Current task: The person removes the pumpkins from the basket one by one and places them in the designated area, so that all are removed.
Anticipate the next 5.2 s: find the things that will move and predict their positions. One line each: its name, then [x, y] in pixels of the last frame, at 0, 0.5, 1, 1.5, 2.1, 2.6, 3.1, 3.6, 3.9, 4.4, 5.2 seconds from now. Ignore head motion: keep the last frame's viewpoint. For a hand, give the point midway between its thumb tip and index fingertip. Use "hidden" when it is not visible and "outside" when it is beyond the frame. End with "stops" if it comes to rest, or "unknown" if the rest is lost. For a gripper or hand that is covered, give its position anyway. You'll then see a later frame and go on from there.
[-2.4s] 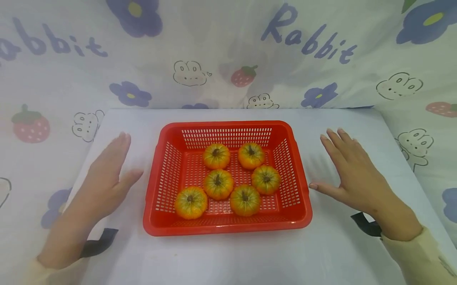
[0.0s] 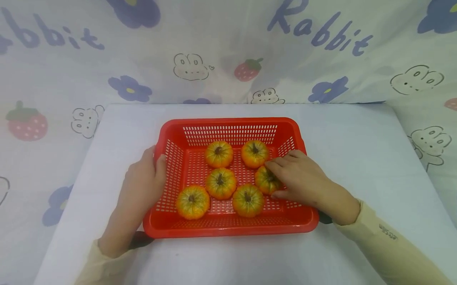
small orange pumpkin: [269, 179] [269, 179] [267, 178] [266, 178] [266, 177] [265, 177] [265, 175] [270, 169] [280, 161] [298, 141] [316, 127]
left hand: [154, 155] [153, 159] [151, 162] stops
right hand: [262, 183] [262, 183] [260, 182] [258, 181] [257, 180] [256, 179] [257, 178] [261, 173] [274, 165] [294, 144] [310, 128]

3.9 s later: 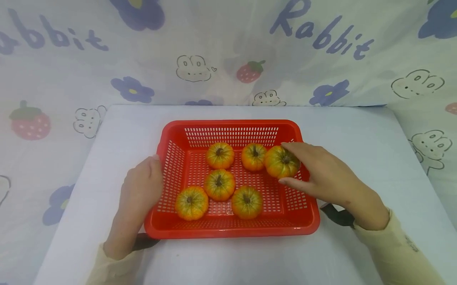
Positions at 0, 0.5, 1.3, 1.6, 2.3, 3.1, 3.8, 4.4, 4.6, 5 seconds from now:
small orange pumpkin: [282, 162] [300, 142] [317, 129] [315, 132] [310, 134] stops
right hand: [275, 166] [295, 145] [312, 131] [310, 132] [305, 134] [303, 136] [306, 138] [309, 135] [297, 139] [277, 147]

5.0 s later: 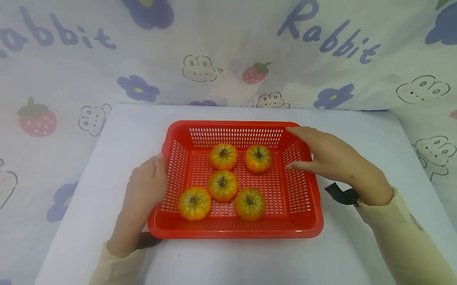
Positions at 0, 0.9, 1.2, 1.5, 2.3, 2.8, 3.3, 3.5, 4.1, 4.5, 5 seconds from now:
right hand: [281, 149] [266, 162] [262, 161] [257, 162] stops

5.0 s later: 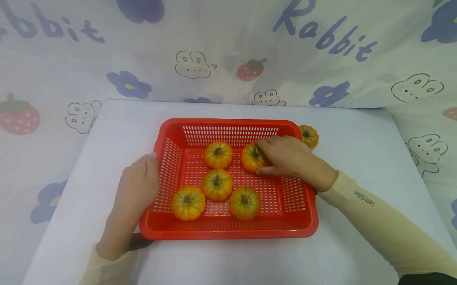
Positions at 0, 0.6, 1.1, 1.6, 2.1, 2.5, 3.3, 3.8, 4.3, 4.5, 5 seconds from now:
small orange pumpkin: [254, 158] [252, 155] [251, 152] [258, 152] [277, 144] [287, 140] [314, 135] [333, 134] [337, 135] [335, 136] [333, 138]
right hand: [250, 160] [248, 156] [246, 155] [253, 154] [274, 146] [284, 143] [310, 139] [331, 138] [337, 137] [335, 137] [331, 138]

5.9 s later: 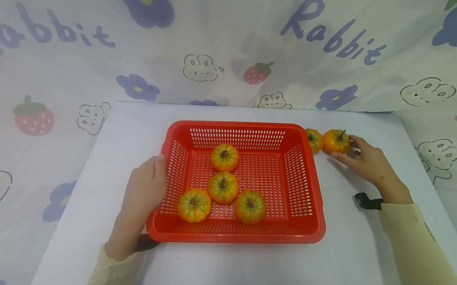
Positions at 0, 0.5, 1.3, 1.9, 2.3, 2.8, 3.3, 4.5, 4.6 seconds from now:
right hand: [337, 146] [336, 147] [339, 146] [341, 144] [317, 148] [275, 176] [267, 199] [241, 206] [242, 206]

